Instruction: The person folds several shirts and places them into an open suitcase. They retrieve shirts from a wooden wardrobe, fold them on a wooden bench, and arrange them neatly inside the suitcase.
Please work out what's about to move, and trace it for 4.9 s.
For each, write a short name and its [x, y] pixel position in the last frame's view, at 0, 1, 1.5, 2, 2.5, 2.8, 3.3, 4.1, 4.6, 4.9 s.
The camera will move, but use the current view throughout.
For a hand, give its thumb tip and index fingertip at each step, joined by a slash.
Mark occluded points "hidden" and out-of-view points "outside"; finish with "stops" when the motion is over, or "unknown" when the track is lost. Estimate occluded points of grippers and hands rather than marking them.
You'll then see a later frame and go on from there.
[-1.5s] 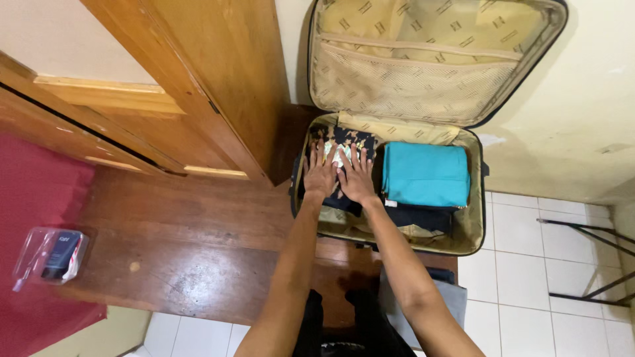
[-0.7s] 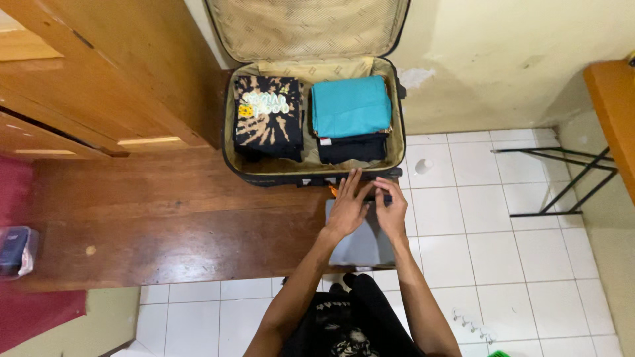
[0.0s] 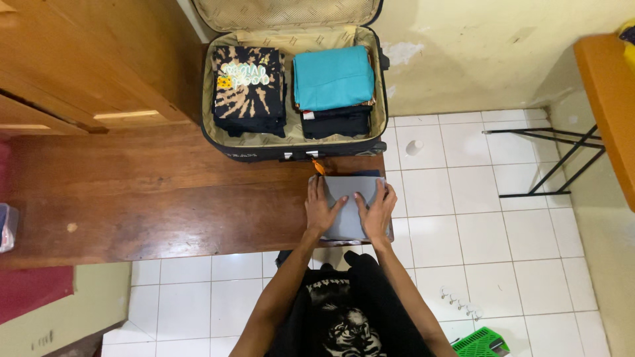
light gray folded shirt: [350, 208] [339, 206] [291, 177] [261, 114] [226, 51] [233, 44] [241, 74] stops
dark gray shirt: hidden [359, 195] [359, 195] [359, 195] [359, 195] [359, 195] [359, 195] [359, 195] [345, 204] [344, 207]
left hand: [346, 198]/[319, 177] [338, 212]/[350, 182] [272, 173]/[276, 141] [230, 114]/[224, 97] [252, 100]/[259, 109] [238, 63]/[233, 50] [244, 48]/[237, 31] [280, 114]/[276, 100] [336, 200]/[329, 176] [336, 205]/[315, 177]
right hand: [356, 196]/[379, 179] [356, 212]/[353, 168] [342, 187]/[329, 170] [299, 120]/[301, 102] [244, 27]/outside [244, 71]/[241, 45] [239, 74]/[245, 51] [288, 112]/[283, 98] [343, 200]/[351, 171] [342, 211]/[356, 177]

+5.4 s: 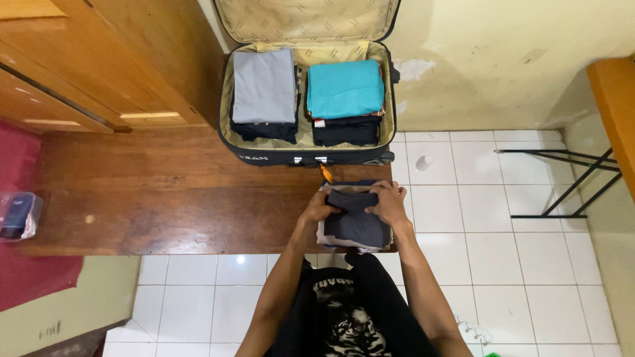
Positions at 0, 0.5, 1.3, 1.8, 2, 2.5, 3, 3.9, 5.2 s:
dark gray shirt: [354, 218] [352, 217] [358, 210] [357, 207] [355, 206] [361, 194] [358, 200] [357, 199] [339, 156]
left hand: [340, 210]/[342, 197] [336, 214]/[334, 204] [347, 202]/[334, 181] [341, 217]/[342, 186] [341, 220]/[337, 183] [344, 198]/[332, 177] [348, 227]/[355, 205] [349, 209]/[354, 194] [321, 158]/[328, 174]
right hand: [366, 214]/[370, 193] [368, 221]/[363, 215] [375, 203]/[385, 194] [364, 224]/[377, 184] [361, 227]/[378, 184] [378, 190]/[378, 182] [354, 226]/[355, 206] [355, 225]/[360, 193] [350, 154]/[333, 156]

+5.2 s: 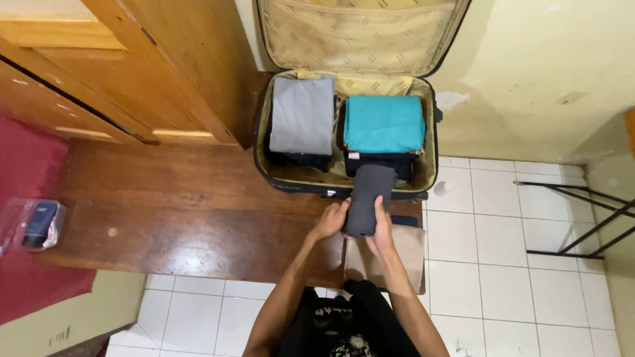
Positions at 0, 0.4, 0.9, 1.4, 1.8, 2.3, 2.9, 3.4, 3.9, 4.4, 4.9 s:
dark gray shirt: [368, 199] [362, 120] [346, 112] [345, 109] [335, 128] stops
beige shirt: [391, 258] [391, 258] [391, 258] [391, 258] [391, 258] [391, 258] [391, 258] [391, 258] [380, 245] [382, 254] [371, 242]
left hand: [349, 198]/[354, 214] [338, 133]/[343, 120] [332, 127]/[333, 117] [331, 131]/[342, 111] [351, 153]/[350, 142] [389, 228]/[402, 213] [374, 251]/[374, 223] [362, 276]/[370, 241] [374, 263]/[379, 242] [369, 252]/[378, 231] [360, 240]/[351, 217]
right hand: [382, 200]/[362, 198] [356, 118]/[369, 112] [338, 125]/[354, 116] [339, 137]/[351, 116] [348, 150]/[349, 135] [393, 226]/[391, 222] [372, 249]/[381, 226] [372, 291]/[379, 247] [383, 271]/[384, 243] [431, 228]/[398, 233] [384, 245]/[382, 232]

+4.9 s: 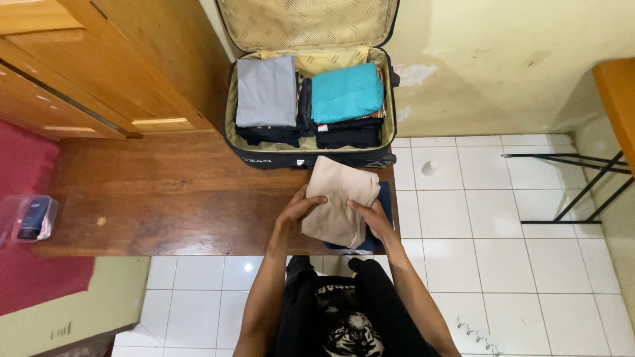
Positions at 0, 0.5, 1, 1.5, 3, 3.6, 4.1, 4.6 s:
beige shirt: [339, 202] [354, 190] [348, 174] [326, 137] [313, 89] [310, 90] stops
left hand: [327, 200]/[319, 182] [351, 207]/[340, 171] [347, 204]/[339, 176] [330, 172]/[312, 151] [314, 88]/[323, 75] [313, 95]/[306, 70] [307, 89]/[309, 68] [309, 86]/[307, 65]
right hand: [350, 202]/[350, 192] [350, 185]/[350, 179] [356, 161]/[355, 156] [318, 143]/[330, 131] [312, 104]/[313, 84] [322, 77]/[330, 64] [315, 92]/[328, 62] [313, 93]/[317, 80]

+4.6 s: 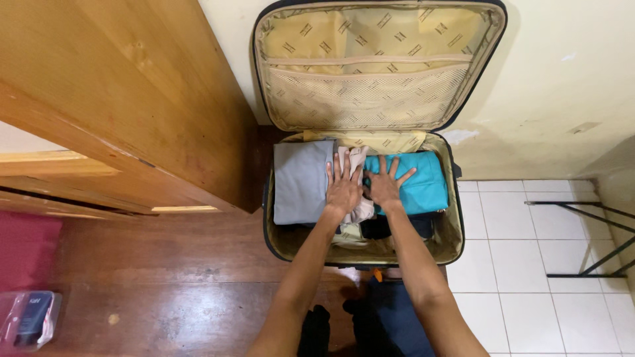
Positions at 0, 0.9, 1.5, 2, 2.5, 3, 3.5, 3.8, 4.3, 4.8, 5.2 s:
left hand: [361, 186]/[359, 163] [371, 208]/[361, 171] [352, 221]/[350, 198] [378, 281]/[374, 258] [401, 350]/[396, 311] [385, 319]/[360, 300] [386, 326]/[369, 305] [418, 326]/[401, 314] [410, 317]/[403, 316] [409, 312]/[401, 302] [410, 310]/[411, 305]
right hand: [362, 190]/[366, 175] [369, 181]/[380, 165] [352, 199]/[353, 179] [384, 294]/[381, 272] [405, 334]/[417, 310] [424, 328]/[437, 320] [421, 327]/[428, 317] [410, 340]/[412, 317] [409, 330]/[421, 311] [412, 335]/[417, 324] [412, 326]/[427, 315]

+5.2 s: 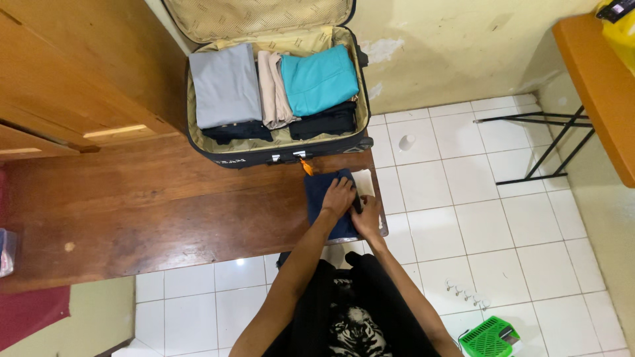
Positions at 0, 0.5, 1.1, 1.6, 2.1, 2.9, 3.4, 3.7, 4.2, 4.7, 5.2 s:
navy blue shirt: [330, 201] [330, 200] [325, 204] [326, 205] [326, 204] [272, 171] [226, 114] [235, 112] [255, 139] stops
left hand: [349, 195]/[350, 192] [351, 189]/[336, 189] [328, 193]/[321, 194] [329, 193]/[322, 199] [324, 191]/[320, 192] [259, 157]/[265, 150] [216, 95]/[201, 87] [211, 104]/[200, 88] [241, 137]/[246, 135] [235, 147]/[236, 142] [236, 137]/[234, 135]
right hand: [349, 206]/[363, 195] [338, 211]/[347, 194] [328, 202]/[339, 195] [332, 208]/[336, 197] [324, 206]/[336, 187] [268, 171]/[266, 160] [235, 134]/[231, 102] [256, 125]/[242, 103] [271, 144]/[252, 131] [274, 144]/[276, 137] [267, 146]/[280, 139]

